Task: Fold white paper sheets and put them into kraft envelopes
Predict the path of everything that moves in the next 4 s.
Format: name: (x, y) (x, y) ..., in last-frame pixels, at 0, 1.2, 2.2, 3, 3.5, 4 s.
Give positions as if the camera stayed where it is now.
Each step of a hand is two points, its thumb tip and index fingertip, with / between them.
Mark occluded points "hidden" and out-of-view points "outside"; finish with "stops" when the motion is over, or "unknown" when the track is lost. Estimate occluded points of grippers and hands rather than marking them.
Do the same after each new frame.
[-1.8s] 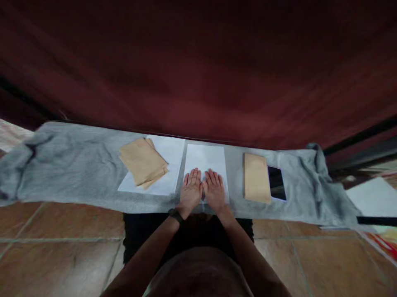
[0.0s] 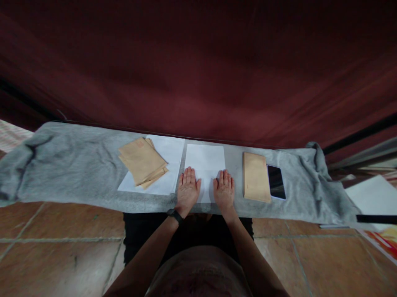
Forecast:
left hand: (199, 182)/(193, 170) (199, 182)/(193, 170) (200, 182)/(198, 171) (203, 181)/(205, 169) (200, 177)/(197, 166) (197, 175)/(191, 164)
right hand: (216, 181)/(222, 172) (216, 181)/(222, 172) (206, 178)/(206, 169) (208, 177)/(208, 168) (211, 176)/(214, 167) (219, 178)/(224, 169)

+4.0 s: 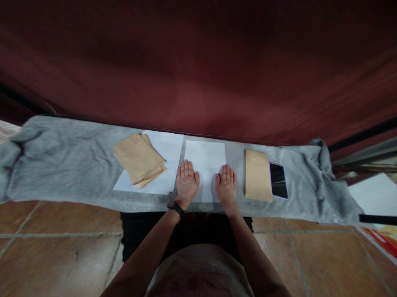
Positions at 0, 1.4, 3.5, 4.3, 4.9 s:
right hand: (219, 176)/(224, 167) (222, 178)/(227, 168) (219, 177)/(224, 166) (221, 177)/(226, 167) (210, 173)/(211, 162)

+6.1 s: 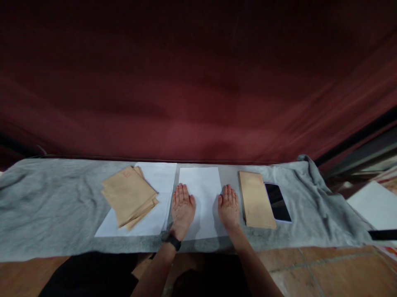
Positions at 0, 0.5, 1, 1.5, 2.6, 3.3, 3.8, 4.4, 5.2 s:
left hand: (189, 197)/(183, 186) (201, 195)/(202, 183) (198, 190)/(195, 180) (197, 190)/(191, 179) (199, 185)/(199, 175) (197, 178)/(195, 169) (192, 178)/(188, 169) (191, 192)/(187, 181) (195, 218)/(193, 201)
right hand: (221, 197)/(225, 187) (204, 192)/(203, 183) (209, 189)/(212, 178) (215, 190)/(219, 180) (203, 184)/(203, 175) (203, 176)/(204, 169) (211, 178)/(216, 170) (216, 181)/(221, 173) (209, 212)/(212, 198)

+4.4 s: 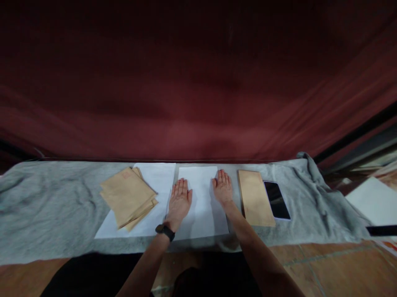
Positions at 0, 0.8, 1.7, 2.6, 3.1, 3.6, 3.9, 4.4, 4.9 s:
left hand: (190, 192)/(186, 181) (195, 218)/(192, 201) (194, 226)/(194, 209) (197, 231)/(200, 216) (203, 242)/(206, 223) (202, 251)/(203, 227) (195, 249)/(197, 227) (234, 262)/(235, 235) (220, 238)/(221, 217)
right hand: (215, 180)/(220, 172) (209, 212)/(211, 198) (216, 216)/(218, 201) (214, 220)/(215, 205) (203, 239)/(203, 220) (211, 239)/(212, 221) (219, 239)/(219, 221) unknown

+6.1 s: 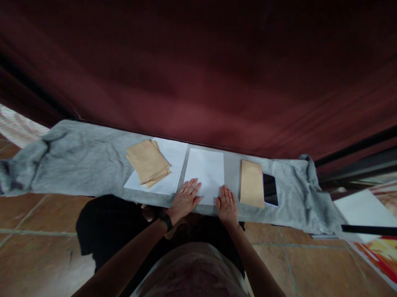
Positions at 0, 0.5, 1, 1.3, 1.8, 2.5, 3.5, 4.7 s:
left hand: (200, 198)/(201, 185) (194, 196)/(195, 183) (198, 202)/(200, 188) (196, 201)/(196, 187) (202, 188)/(207, 176) (203, 187)/(200, 174) (203, 177)/(202, 166) (209, 169)/(210, 160)
right hand: (217, 200)/(222, 188) (220, 202)/(225, 190) (212, 204)/(215, 191) (218, 206)/(222, 193) (207, 187)/(208, 177) (213, 186)/(216, 176) (212, 186)/(216, 176) (211, 173)/(212, 164)

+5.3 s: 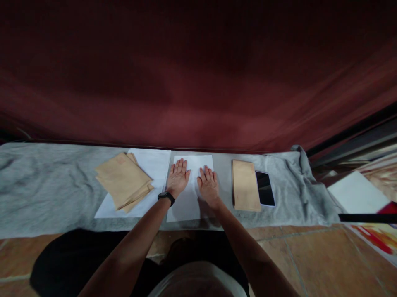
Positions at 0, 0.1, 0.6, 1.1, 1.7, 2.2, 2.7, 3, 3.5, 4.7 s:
left hand: (188, 171)/(185, 161) (188, 171)/(186, 161) (188, 172)/(187, 162) (191, 170)/(190, 160) (186, 172)/(182, 163) (184, 209)/(184, 195) (186, 218)/(187, 203) (180, 220)/(188, 207) (181, 225)/(187, 210) (180, 227)/(180, 211)
right hand: (199, 178)/(200, 169) (197, 175)/(198, 167) (195, 166)/(196, 158) (198, 166)/(202, 158) (198, 167)/(202, 158) (199, 169)/(202, 160) (201, 202)/(203, 190) (205, 209)/(205, 197) (209, 216)/(211, 201) (209, 224)/(211, 209)

